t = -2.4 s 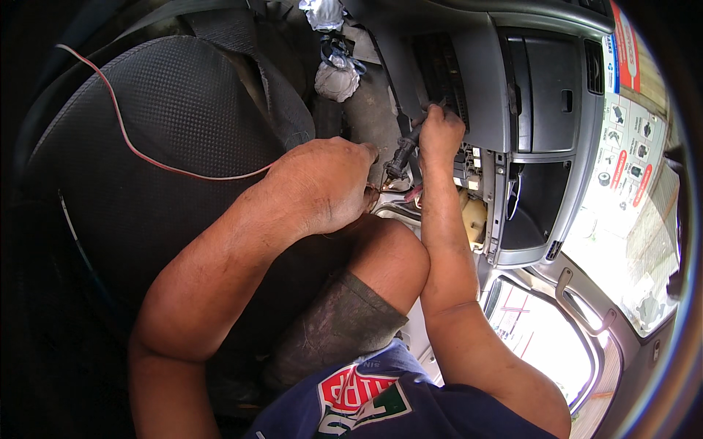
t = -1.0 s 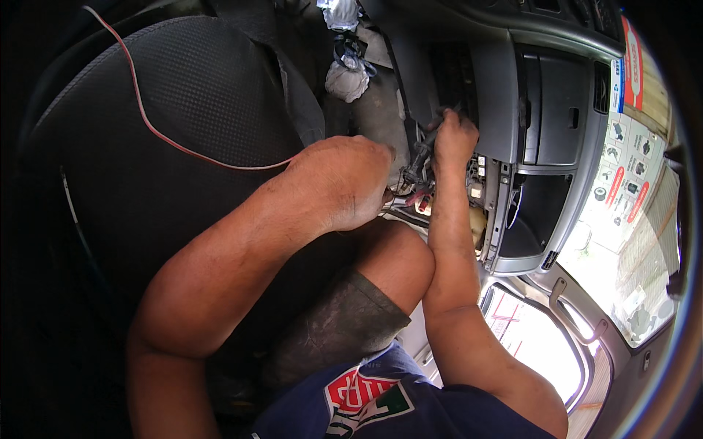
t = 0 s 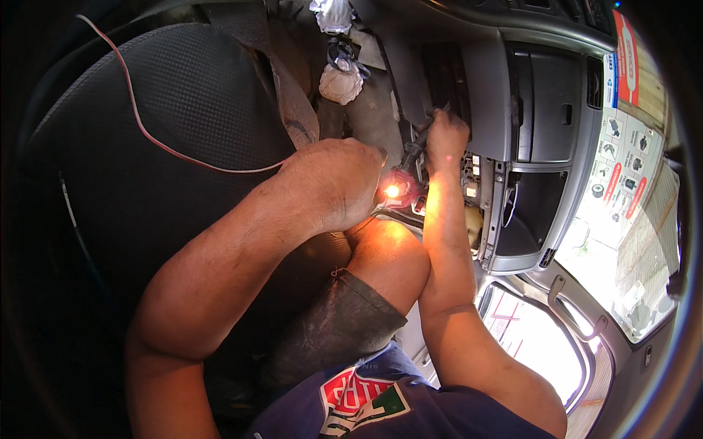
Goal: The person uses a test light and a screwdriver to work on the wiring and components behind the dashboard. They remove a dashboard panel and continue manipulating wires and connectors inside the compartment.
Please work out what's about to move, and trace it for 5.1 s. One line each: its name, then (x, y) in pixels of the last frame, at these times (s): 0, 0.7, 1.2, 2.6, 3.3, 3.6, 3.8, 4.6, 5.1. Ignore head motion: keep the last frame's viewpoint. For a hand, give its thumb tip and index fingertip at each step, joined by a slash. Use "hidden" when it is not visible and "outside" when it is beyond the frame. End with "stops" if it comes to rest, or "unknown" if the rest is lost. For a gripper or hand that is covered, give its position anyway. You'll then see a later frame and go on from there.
black test light probe: (417, 146) (419, 146) (417, 147) (416, 144) (418, 137) (416, 131) (414, 129) (406, 120) (403, 115)
red and white wire: (148, 136) (147, 134) (147, 136) (149, 135) (159, 131) (161, 132) (163, 134) (148, 142) (143, 145)
left hand: (366, 197)/(365, 160) (370, 198)/(365, 158) (367, 198)/(363, 160) (369, 199)/(363, 163) (372, 204)/(360, 172) (359, 193)/(360, 184) (375, 203)/(363, 174) (364, 193)/(360, 173) (382, 205)/(356, 174)
right hand: (436, 112)/(426, 112) (439, 108)/(429, 110) (436, 109)/(426, 110) (437, 105)/(428, 106) (437, 104)/(430, 110) (435, 104)/(427, 114) (437, 99)/(427, 102) (431, 82)/(425, 94) (432, 80)/(425, 93)

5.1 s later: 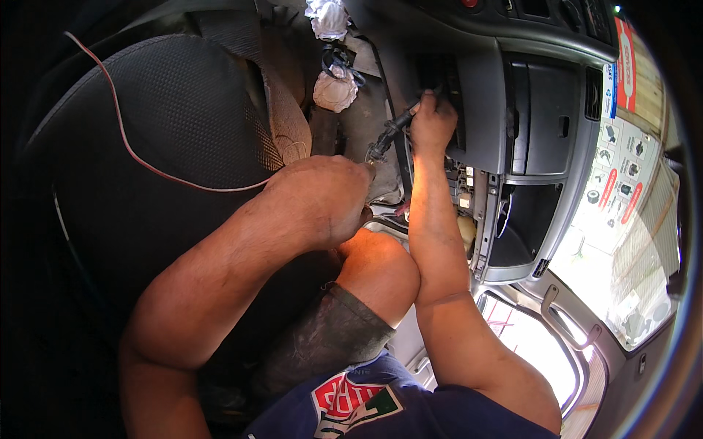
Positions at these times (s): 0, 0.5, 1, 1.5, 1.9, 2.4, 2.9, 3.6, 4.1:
left hand: (373, 219)/(347, 187) (357, 208)/(348, 189) (357, 209)/(347, 191) (358, 208)/(347, 191) (355, 209)/(345, 193) (356, 208)/(350, 189) (356, 208)/(349, 190) (364, 215)/(350, 183) (359, 216)/(349, 184)

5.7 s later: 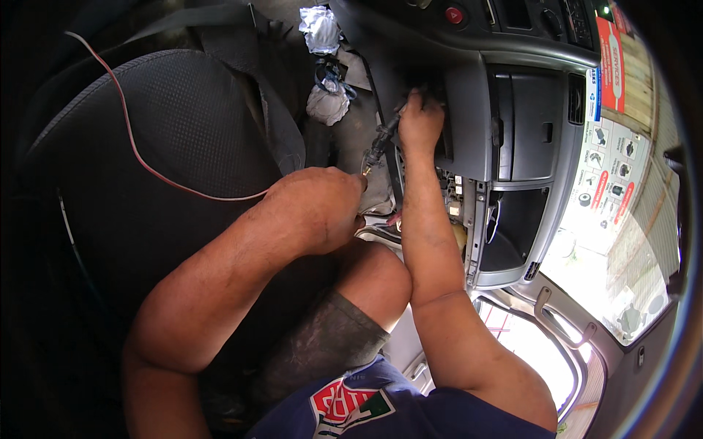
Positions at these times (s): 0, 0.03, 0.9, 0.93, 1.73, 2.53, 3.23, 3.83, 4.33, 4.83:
black test light probe: (389, 130) (388, 129) (387, 127) (387, 127) (387, 125) (387, 125) (386, 124) (383, 121) (377, 114) (374, 114)
left hand: (363, 224)/(346, 190) (361, 224)/(346, 189) (369, 226)/(341, 197) (369, 227)/(340, 198) (353, 216)/(343, 196) (368, 226)/(344, 196) (352, 214)/(345, 192) (353, 214)/(345, 193) (350, 215)/(342, 196) (351, 224)/(343, 189)

